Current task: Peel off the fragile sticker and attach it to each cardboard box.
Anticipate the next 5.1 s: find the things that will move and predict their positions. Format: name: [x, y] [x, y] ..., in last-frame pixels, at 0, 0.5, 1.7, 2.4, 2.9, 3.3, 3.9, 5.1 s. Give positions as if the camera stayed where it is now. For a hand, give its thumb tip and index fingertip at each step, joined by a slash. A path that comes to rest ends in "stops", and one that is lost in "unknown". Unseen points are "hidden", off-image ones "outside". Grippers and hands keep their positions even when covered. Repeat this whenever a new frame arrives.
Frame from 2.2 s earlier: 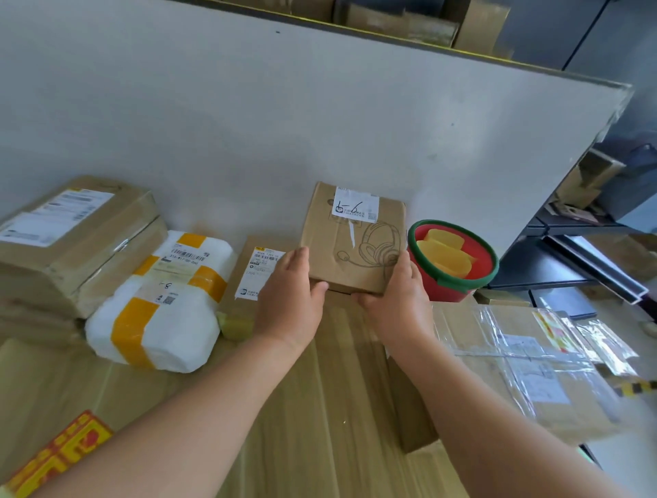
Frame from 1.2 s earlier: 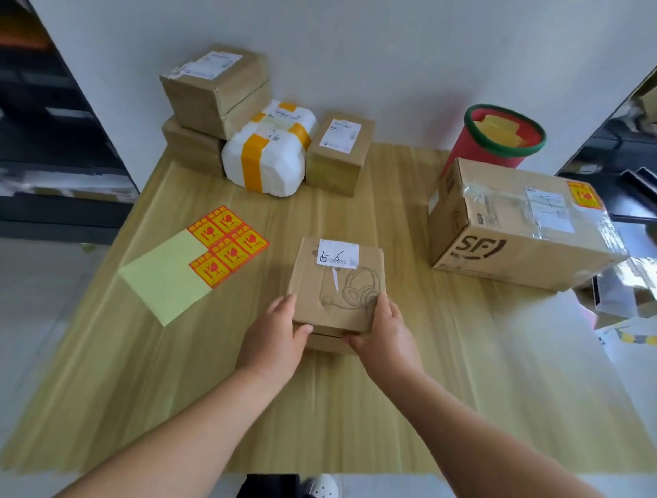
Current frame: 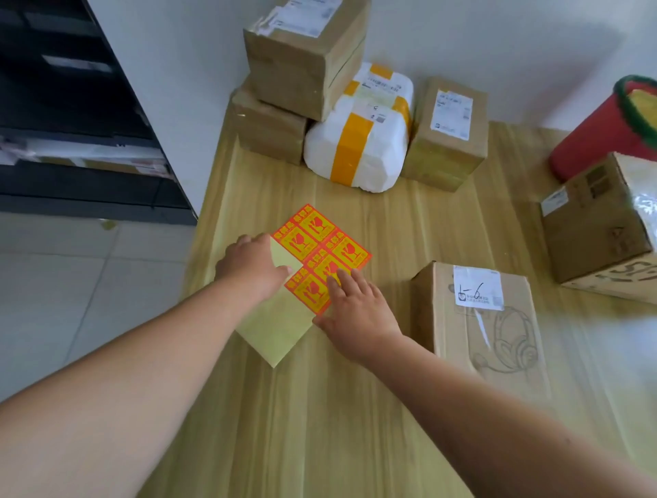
yellow sticker backing sheet: [291, 284] [290, 285] [310, 282] [387, 276] [404, 289] [385, 299] [344, 274] [260, 291]
red and yellow fragile sticker: [296, 240] [290, 236] [301, 225] [399, 183] [427, 187] [436, 194] [406, 194] [401, 223]
red and yellow fragile sticker: [314, 223] [308, 218] [314, 196] hidden hidden hidden [371, 152] [300, 232]
left hand: [291, 264]/[268, 243] [286, 258]/[260, 242] [295, 238]/[285, 242] [409, 206]/[419, 204] [437, 206]/[458, 204] [420, 217]/[448, 208] [344, 212]/[361, 213] [410, 240]/[399, 232]
right hand: [313, 310]/[329, 268] [307, 308]/[324, 266] [313, 258]/[319, 221] [411, 194]/[409, 182] [463, 185]/[442, 188] [466, 190]/[455, 214] [455, 185]/[435, 195] [416, 220]/[401, 238]

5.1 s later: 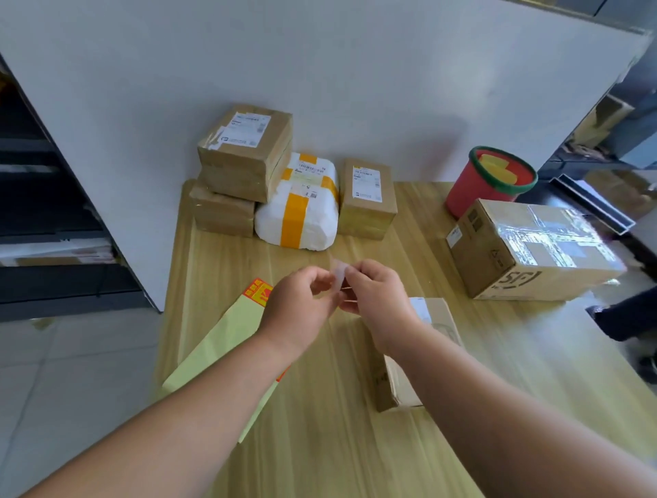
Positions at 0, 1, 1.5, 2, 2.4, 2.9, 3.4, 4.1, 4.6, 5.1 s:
red and yellow fragile sticker: [339, 275] [474, 284] [474, 295] [451, 311] [442, 315] [441, 317] [442, 317] stops
left hand: [346, 287]/[337, 282] [462, 275]/[466, 275] [465, 289]/[467, 289] [430, 312]/[424, 294] [431, 315]/[423, 300] [433, 316]/[425, 301] [433, 318]/[425, 302] [444, 314]/[433, 290] [446, 321]/[433, 290] [451, 366]/[428, 346]
right hand: [347, 272]/[339, 287] [482, 278]/[484, 282] [479, 290]/[484, 294] [460, 306]/[465, 310] [452, 309]/[454, 313] [447, 310]/[450, 314] [451, 313]/[453, 313] [448, 311]/[447, 299] [456, 319]/[443, 293] [474, 346]/[447, 316]

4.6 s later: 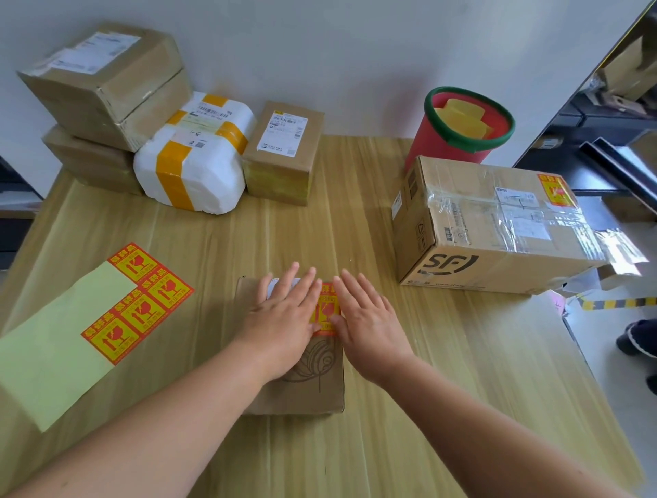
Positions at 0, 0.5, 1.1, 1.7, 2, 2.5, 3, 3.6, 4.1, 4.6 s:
cardboard box with headphone drawing: [294, 349] [294, 349] [294, 349] [309, 315] [336, 278] [347, 228] [352, 194] [363, 166] [361, 173] [361, 173]
red and yellow fragile sticker: [327, 309] [327, 309] [327, 309] [345, 287] [373, 259] [377, 210] [378, 172] [389, 148] stops
small brown box with shipping label: [283, 152] [283, 152] [283, 152] [283, 152] [283, 152] [283, 152] [283, 152] [283, 152] [283, 188] [240, 282]
left hand: [321, 311]/[318, 270] [308, 370]/[303, 339] [313, 400]/[311, 328] [306, 376]/[306, 309] [322, 319]/[330, 273] [332, 256]/[340, 222] [319, 198]/[315, 153] [299, 196]/[297, 150] [273, 224]/[256, 181] [211, 347]/[209, 293]
right hand: [330, 310]/[333, 275] [331, 350]/[328, 304] [320, 394]/[335, 328] [324, 375]/[347, 310] [340, 327]/[353, 280] [355, 272]/[356, 255] [345, 223]/[343, 186] [323, 198]/[322, 164] [287, 225]/[307, 186] [242, 337]/[270, 290]

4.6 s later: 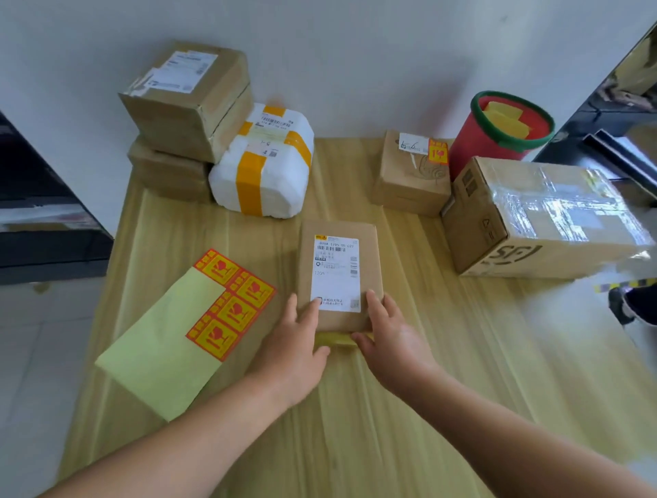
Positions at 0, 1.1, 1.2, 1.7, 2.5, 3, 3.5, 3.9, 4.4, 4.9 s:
yellow sticker backing sheet: [185, 333] [214, 333] [221, 338] [211, 330] [218, 115] hidden hidden outside [533, 77] [263, 217]
red and yellow fragile sticker: [218, 267] [215, 264] [209, 267] [213, 254] outside hidden hidden outside outside [498, 36]
left hand: [330, 338]/[317, 290] [195, 307]/[164, 284] [198, 307]/[165, 284] [179, 286]/[189, 285] outside unknown
right hand: [353, 328]/[369, 284] [209, 336]/[229, 295] [209, 336]/[229, 295] [205, 306]/[221, 273] outside unknown

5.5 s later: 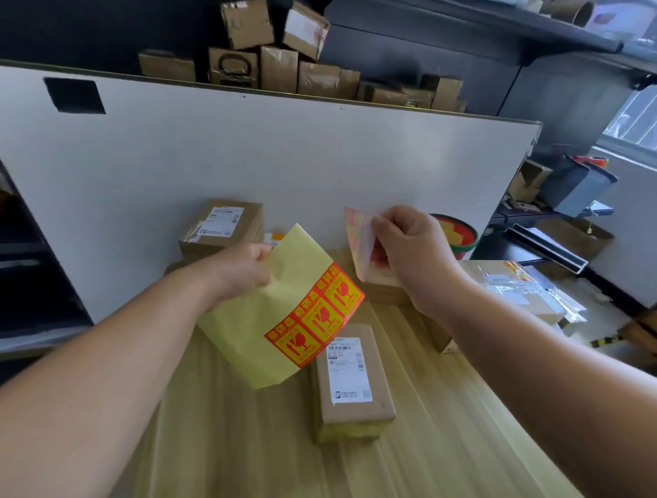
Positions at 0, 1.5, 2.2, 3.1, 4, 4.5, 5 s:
yellow sticker backing sheet: [284, 308] [242, 438] stops
red and yellow fragile sticker: [359, 242] [333, 363] [327, 366] [389, 324] [341, 390] [332, 390] [332, 394]
left hand: [271, 281]/[287, 275] [306, 360]/[282, 316] [319, 356]/[321, 359] [343, 316]/[339, 311] [314, 377]/[317, 365] [319, 381]/[322, 369] [325, 385]/[326, 365]
right hand: [380, 215]/[370, 233] [348, 345]/[341, 351] [344, 350]/[336, 361] [405, 330]/[401, 328] [360, 388]/[357, 387] [351, 387]/[347, 388] [350, 391]/[345, 390]

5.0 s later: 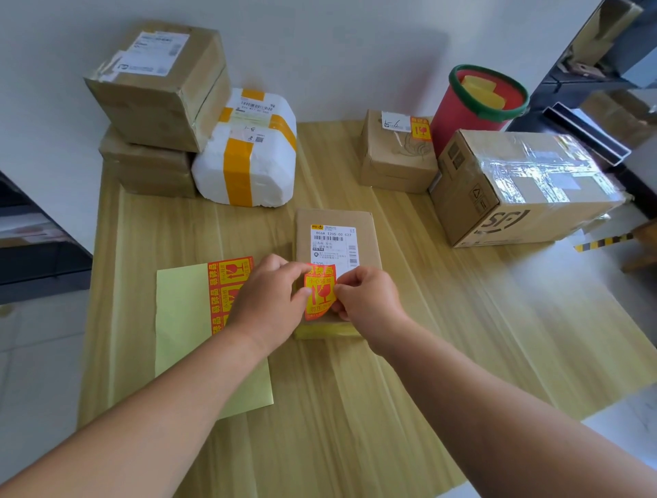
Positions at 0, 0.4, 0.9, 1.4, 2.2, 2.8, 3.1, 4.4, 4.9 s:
red and yellow fragile sticker: [319, 291] [321, 292] [322, 293] [322, 293] [322, 293] [330, 301] [334, 270] [327, 134] [325, 127]
small brown box with shipping label: [337, 272] [337, 272] [337, 272] [337, 272] [337, 272] [340, 279] [343, 250] [341, 123] [337, 120]
left hand: [309, 283]/[311, 259] [314, 292]/[308, 262] [315, 308]/[307, 279] [321, 301]/[318, 261] [299, 350]/[315, 312] [331, 337]/[324, 272] [324, 288]/[331, 246] [314, 151]/[323, 120] [265, 162]/[246, 136]
right hand: [341, 289]/[335, 288] [343, 291]/[344, 281] [331, 305]/[332, 282] [327, 312]/[327, 284] [343, 360]/[338, 314] [363, 356]/[369, 301] [373, 301]/[371, 268] [352, 155]/[351, 125] [278, 170]/[275, 133]

